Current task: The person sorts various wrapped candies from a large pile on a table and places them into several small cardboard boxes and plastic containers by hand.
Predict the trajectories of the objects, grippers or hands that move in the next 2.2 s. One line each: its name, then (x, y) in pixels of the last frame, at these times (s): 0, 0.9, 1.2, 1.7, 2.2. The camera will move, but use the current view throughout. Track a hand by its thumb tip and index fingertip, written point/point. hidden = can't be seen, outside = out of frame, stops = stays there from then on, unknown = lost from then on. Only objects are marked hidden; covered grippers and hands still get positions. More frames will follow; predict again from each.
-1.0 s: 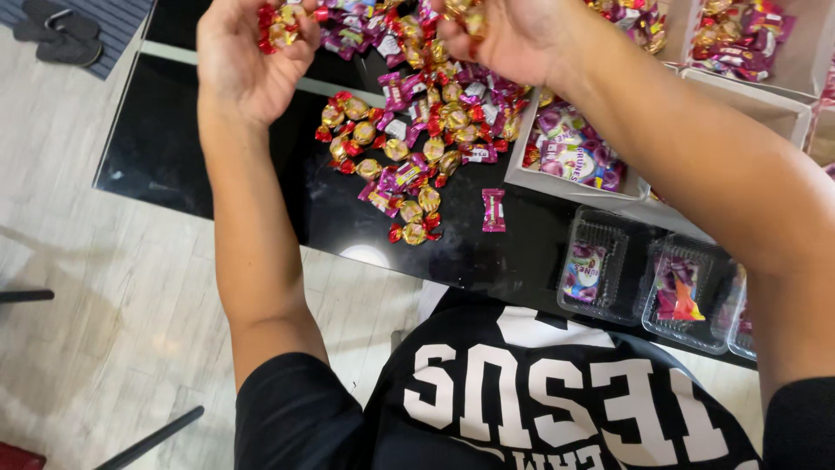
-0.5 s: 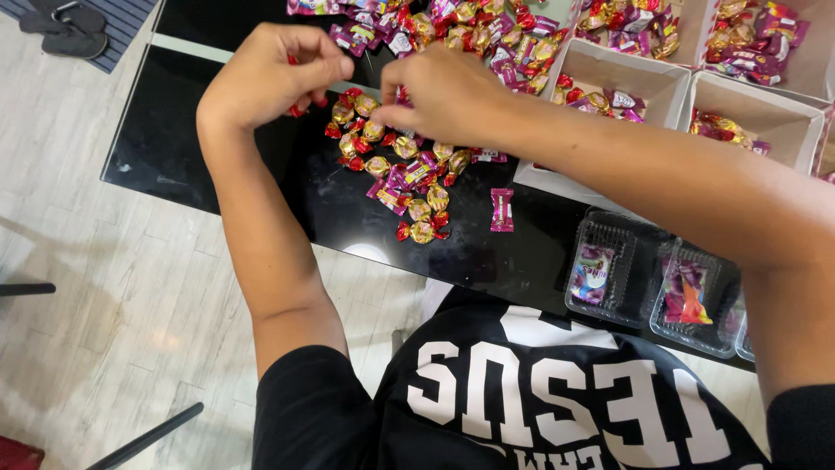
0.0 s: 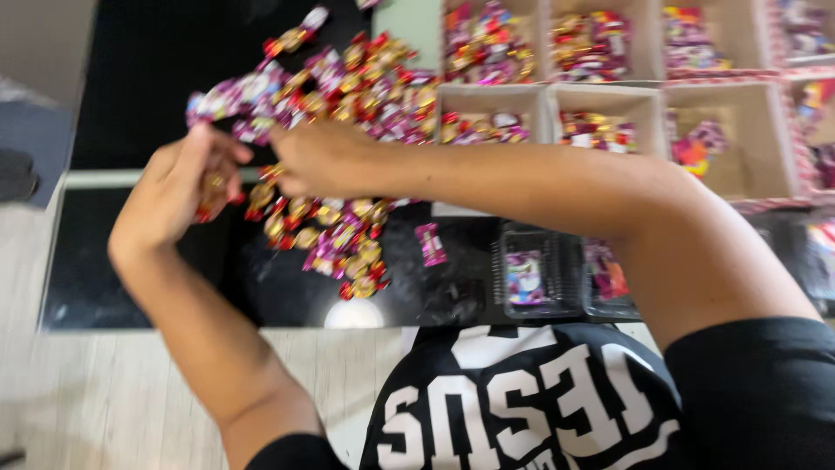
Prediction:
bunch of gold and red wrapped candies: (213, 193) (566, 116) (717, 103) (656, 177) hidden
bunch of gold and red wrapped candies: (402, 147) (780, 68) (803, 108) (683, 153) hidden
left hand: (196, 127)/(241, 160) (674, 107)/(631, 136) (763, 112)/(747, 98) (672, 114)/(667, 88) (313, 305)/(302, 275)
right hand: (287, 181)/(295, 150) (696, 105)/(691, 66) (815, 60)/(767, 104) (635, 169)/(627, 143) (410, 268)/(363, 255)

